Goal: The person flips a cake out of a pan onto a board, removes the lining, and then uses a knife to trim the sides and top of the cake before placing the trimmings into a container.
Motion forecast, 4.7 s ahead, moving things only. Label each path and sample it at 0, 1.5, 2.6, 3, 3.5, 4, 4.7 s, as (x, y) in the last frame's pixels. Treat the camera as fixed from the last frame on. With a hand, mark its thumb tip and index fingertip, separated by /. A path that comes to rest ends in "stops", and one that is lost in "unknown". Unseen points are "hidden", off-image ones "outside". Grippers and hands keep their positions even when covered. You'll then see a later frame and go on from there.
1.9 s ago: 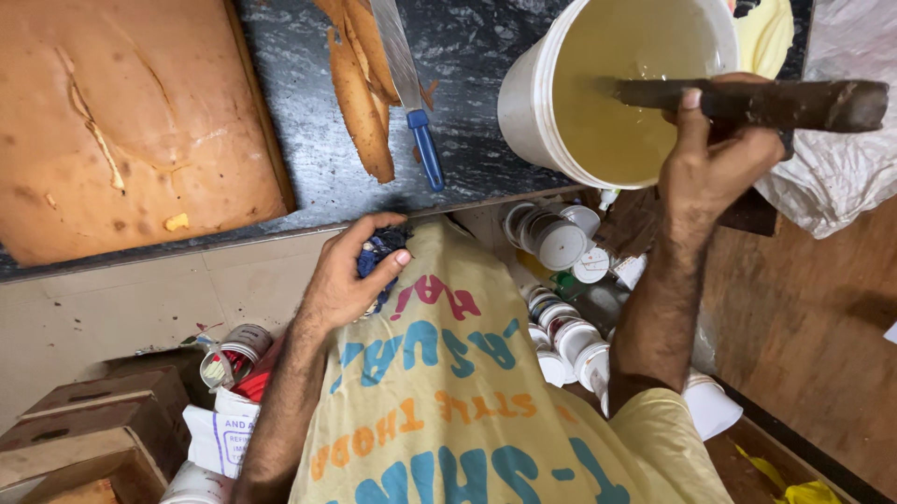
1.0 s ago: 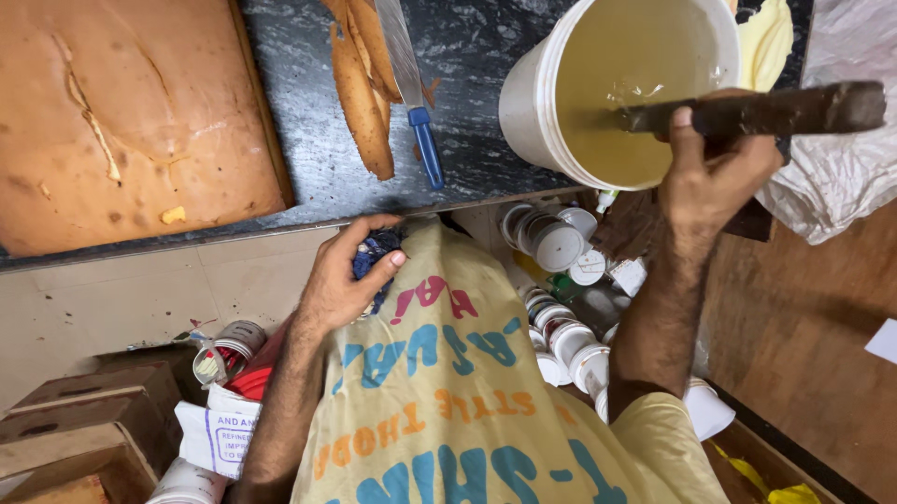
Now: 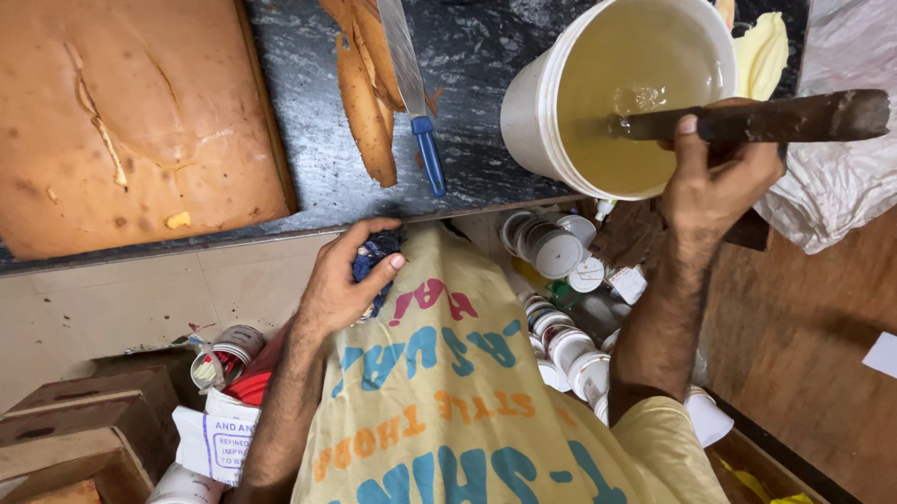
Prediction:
long knife with dark wooden handle: (729, 123) (752, 76) (725, 115) (756, 155) (713, 158) (725, 143) (720, 173)
large white bucket of syrup: (621, 95) (621, 95) (621, 95) (621, 95) (621, 95) (621, 95) (690, 105)
frayed blue and beige rag: (376, 262) (368, 262) (371, 260) (366, 261) (242, 208) (184, 163) (162, 188)
left hand: (402, 261)/(395, 228) (392, 259)/(383, 226) (396, 261)/(389, 226) (390, 258)/(382, 225) (270, 199)/(248, 167) (235, 187)/(185, 154) (574, 175)/(524, 103)
right hand: (693, 116)/(711, 105) (723, 75)/(757, 57) (709, 109)/(743, 98) (729, 154)/(756, 144) (689, 153)/(722, 144) (701, 138)/(735, 129) (690, 169)/(718, 157)

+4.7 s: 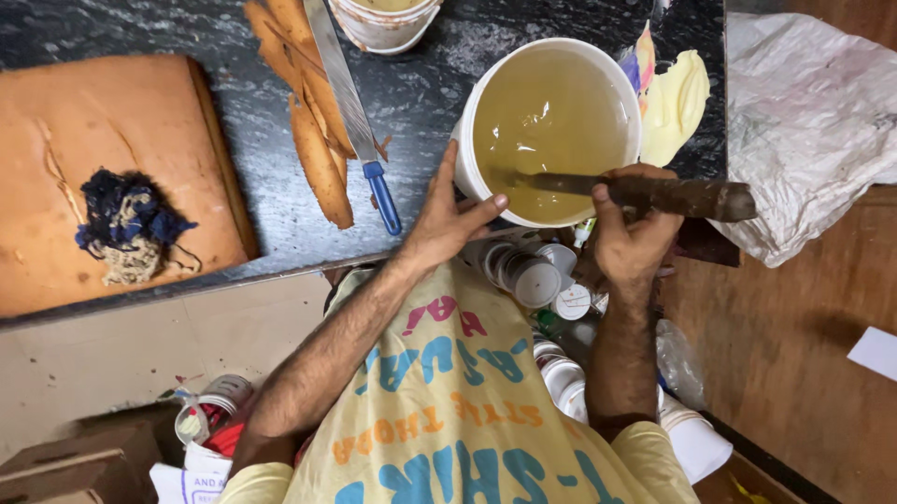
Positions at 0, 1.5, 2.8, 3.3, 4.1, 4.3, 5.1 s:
long knife with dark wooden handle: (628, 190) (631, 118) (671, 103) (710, 74) (696, 130) (690, 118) (691, 82)
large white bucket of syrup: (547, 133) (530, 123) (546, 135) (565, 96) stops
frayed blue and beige rag: (130, 224) (130, 224) (130, 224) (139, 203) (382, 268) (405, 260) (388, 230)
blue-handled palette knife: (356, 119) (356, 119) (356, 119) (356, 119) (356, 119) (356, 119) (336, 130)
left hand: (501, 200)/(454, 138) (498, 197)/(443, 124) (470, 212)/(437, 149) (176, 205)/(103, 185) (403, 263)/(400, 247) (424, 261)/(425, 237) (405, 217)/(383, 179)
right hand: (603, 188)/(623, 176) (643, 112)/(653, 99) (685, 112)/(691, 103) (683, 82)/(694, 79) (670, 129)/(677, 123) (665, 115)/(674, 108) (673, 81)/(695, 71)

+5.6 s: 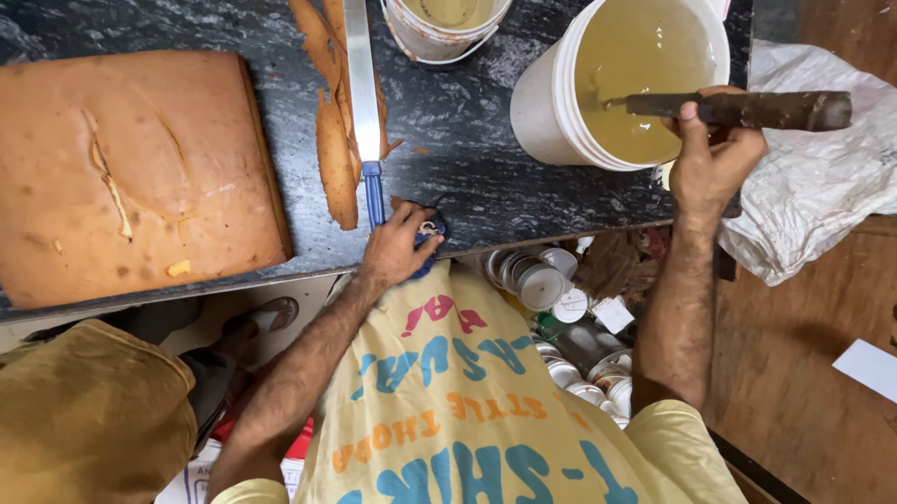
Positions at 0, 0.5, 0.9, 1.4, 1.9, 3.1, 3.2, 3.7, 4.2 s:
long knife with dark wooden handle: (715, 108) (711, 88) (678, 116) (695, 89) (696, 99) (692, 107) (691, 102) (701, 110) (683, 72)
right hand: (688, 105)/(697, 98) (685, 86)/(694, 79) (655, 115)/(665, 108) (672, 88)/(682, 77) (670, 97)/(692, 88) (664, 103)/(677, 99) (666, 100)/(676, 96) (677, 103)/(690, 97) (662, 70)/(674, 62)

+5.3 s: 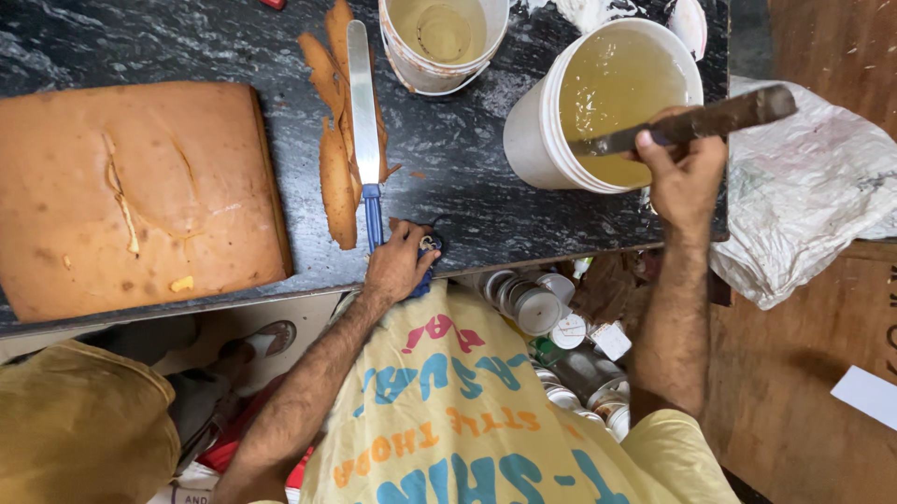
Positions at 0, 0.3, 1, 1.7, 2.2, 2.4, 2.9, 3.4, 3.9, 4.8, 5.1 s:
long knife with dark wooden handle: (670, 130) (712, 114) (715, 150) (700, 99) (667, 98) (659, 131) (701, 107) (701, 146) (682, 131) (723, 142) (685, 118)
right hand: (644, 135)/(653, 123) (686, 116)/(700, 103) (696, 149)/(712, 143) (684, 100)/(697, 97) (644, 102)/(655, 90) (633, 137)/(642, 124) (682, 109)/(691, 102) (676, 149)/(688, 145) (661, 130)/(672, 124) (699, 143)/(711, 131) (673, 121)/(683, 114)

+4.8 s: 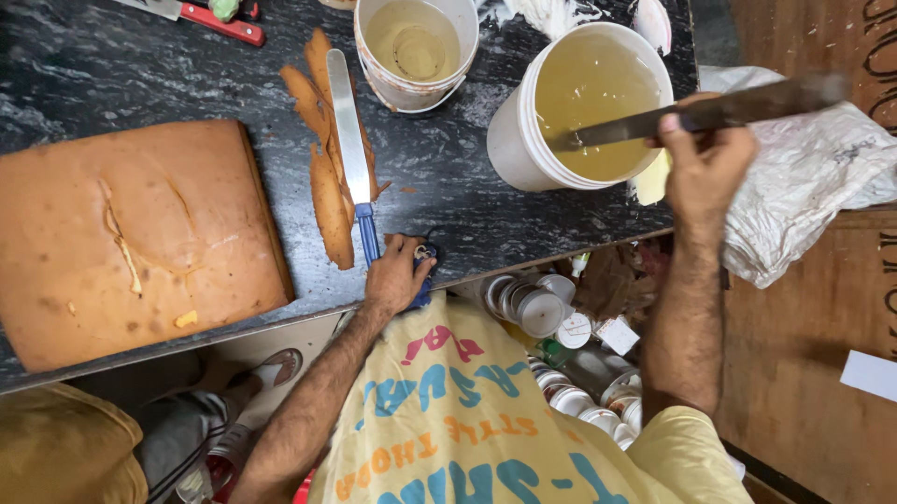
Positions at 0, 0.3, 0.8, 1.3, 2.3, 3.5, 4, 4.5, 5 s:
long knife with dark wooden handle: (690, 116) (652, 99) (672, 85) (646, 136) (665, 120) (670, 129) (665, 90) (447, 90) (86, 143)
frayed blue and beige rag: (422, 263) (422, 263) (425, 266) (424, 267) (421, 268) (374, 265) stops
left hand: (433, 261)/(420, 241) (432, 261)/(420, 240) (433, 262)/(421, 242) (434, 264)/(422, 244) (433, 264)/(419, 246) (686, 166)/(695, 105) (703, 146)/(700, 63) (518, 128)/(502, 57) outside
right hand: (668, 120)/(677, 108) (640, 103)/(649, 95) (649, 89)/(656, 80) (623, 139)/(629, 130) (641, 123)/(646, 116) (614, 132)/(637, 97) (696, 89)/(682, 67) (601, 117)/(598, 109) (613, 124)/(597, 111)

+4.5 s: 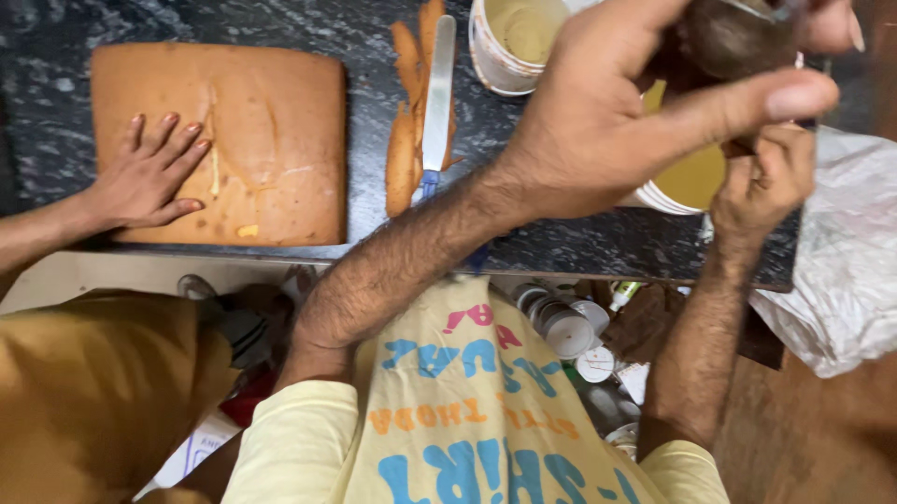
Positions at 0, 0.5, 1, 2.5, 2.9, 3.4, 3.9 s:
long knife with dark wooden handle: (715, 49) (255, 31) (143, 26) hidden hidden hidden hidden
blue-handled palette knife: (436, 133) (436, 133) (436, 133) (511, 205) (543, 210) (504, 185) (555, 151)
bunch of cake crust trimmings: (408, 112) (408, 112) (408, 112) (413, 137) (365, 164) (388, 165) (466, 91)
left hand: (787, 103)/(795, 29) outside/(21, 9) (47, 20)/(78, 22) (427, 150)/(360, 129) (408, 140)/(358, 128) (388, 173)/(342, 158) (256, 267)/(243, 262)
right hand: (746, 145)/(745, 136) (752, 156)/(736, 140) (664, 220)/(721, 202) (527, 277)/(524, 259) (541, 287)/(551, 272) (471, 272)/(478, 242) (427, 96)/(449, 55)

